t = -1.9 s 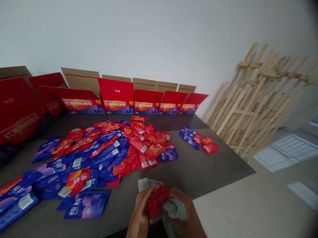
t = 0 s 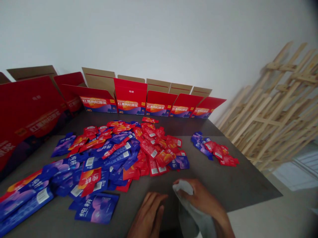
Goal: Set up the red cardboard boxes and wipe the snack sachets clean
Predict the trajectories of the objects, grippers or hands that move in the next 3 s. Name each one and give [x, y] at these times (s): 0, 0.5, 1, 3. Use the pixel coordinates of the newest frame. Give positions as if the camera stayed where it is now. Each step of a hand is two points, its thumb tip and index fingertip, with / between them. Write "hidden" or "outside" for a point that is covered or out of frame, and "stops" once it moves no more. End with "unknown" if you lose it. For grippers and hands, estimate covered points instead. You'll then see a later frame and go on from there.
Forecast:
grey wiping cloth: [191, 210] [158, 201] [158, 199] [151, 217]
left hand: [163, 208]/[169, 199] [133, 189]/[135, 175] [131, 180]/[135, 169] unknown
right hand: [177, 190]/[174, 186] [160, 206]/[153, 193] [159, 202]/[154, 193] [153, 213]/[153, 200]

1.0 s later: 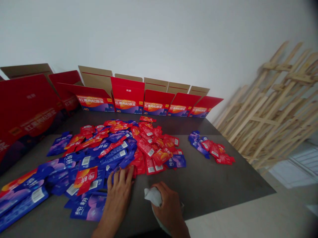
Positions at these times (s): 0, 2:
grey wiping cloth: [155, 198] [147, 215]
right hand: [155, 200]/[150, 191] [149, 211]/[149, 198]

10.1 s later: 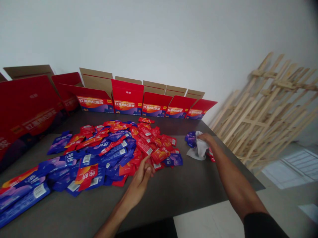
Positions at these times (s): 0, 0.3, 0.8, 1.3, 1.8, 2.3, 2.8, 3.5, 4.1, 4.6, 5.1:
grey wiping cloth: hidden [198, 160] [180, 160] [176, 150] [168, 154] [163, 161] [193, 146] [184, 147] [188, 147] [186, 149] [185, 148]
blue snack sachet: [173, 160] [173, 160] [173, 160] [173, 160] [173, 160] [173, 160] [173, 160] [184, 177] [182, 182] [177, 206] [169, 219]
red snack sachet: hidden hidden hidden [163, 149] [155, 145] [153, 145] hidden hidden hidden hidden hidden
left hand: [150, 166]/[150, 156] [156, 174]/[158, 164] [163, 162]/[163, 151] [164, 158]/[164, 146] [153, 149]/[152, 140] [153, 149]/[152, 140] [162, 163]/[167, 154] [179, 196]/[179, 179] [178, 195]/[188, 186] [174, 224]/[184, 196] [162, 228]/[173, 201]

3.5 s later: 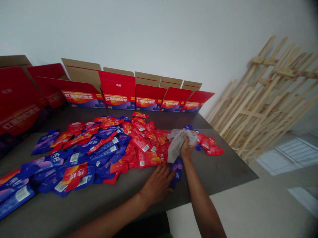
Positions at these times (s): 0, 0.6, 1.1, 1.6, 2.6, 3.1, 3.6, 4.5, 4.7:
grey wiping cloth: [179, 142] [182, 141] [181, 143] [180, 143] [151, 158] [154, 155] [149, 159] [156, 153] [158, 150]
blue snack sachet: [176, 173] [174, 179] [168, 204] [159, 217] [139, 146] [140, 148] [131, 147] [136, 151] [133, 153]
left hand: [174, 190]/[174, 173] [173, 189]/[183, 180] [168, 217]/[179, 190] [157, 221]/[167, 196] [138, 152]/[141, 145] [146, 155]/[150, 146] [135, 150]/[140, 143] [146, 154]/[150, 145] [139, 147]/[148, 148]
right hand: [187, 135]/[188, 133] [191, 134]/[193, 133] [190, 134]/[192, 133] [187, 134]/[190, 133] [148, 163]/[148, 156] [153, 153]/[152, 148] [145, 163]/[142, 158] [155, 151]/[155, 146] [159, 149]/[158, 144]

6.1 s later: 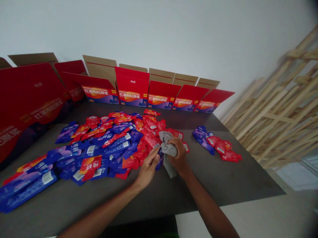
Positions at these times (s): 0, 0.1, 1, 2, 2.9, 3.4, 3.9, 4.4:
grey wiping cloth: [168, 151] [167, 152] [161, 160] [199, 147] [184, 147] [176, 147] [170, 149] [170, 149]
blue snack sachet: [160, 159] [158, 155] [154, 143] [193, 125] [198, 131] [201, 135] stops
left hand: [160, 154]/[163, 146] [157, 152]/[159, 144] [150, 148]/[153, 141] [160, 154]/[160, 144] [160, 162]/[169, 159] [155, 154]/[157, 144] [130, 144]/[127, 134] [125, 135]/[124, 136]
right hand: [168, 150]/[167, 146] [165, 153]/[163, 147] [158, 163]/[153, 157] [195, 130]/[196, 135] unknown

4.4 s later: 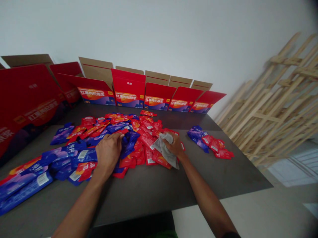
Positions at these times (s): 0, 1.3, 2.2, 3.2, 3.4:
grey wiping cloth: [166, 149] [158, 155] [152, 168] [150, 166] [158, 158]
blue snack sachet: [105, 137] [103, 138] hidden [146, 142] [159, 138]
left hand: [122, 135]/[121, 137] [102, 129]/[103, 131] unknown
right hand: [162, 139]/[162, 138] [155, 155]/[153, 148] [146, 171]/[138, 153] [150, 155]/[149, 147] [160, 146]/[162, 140]

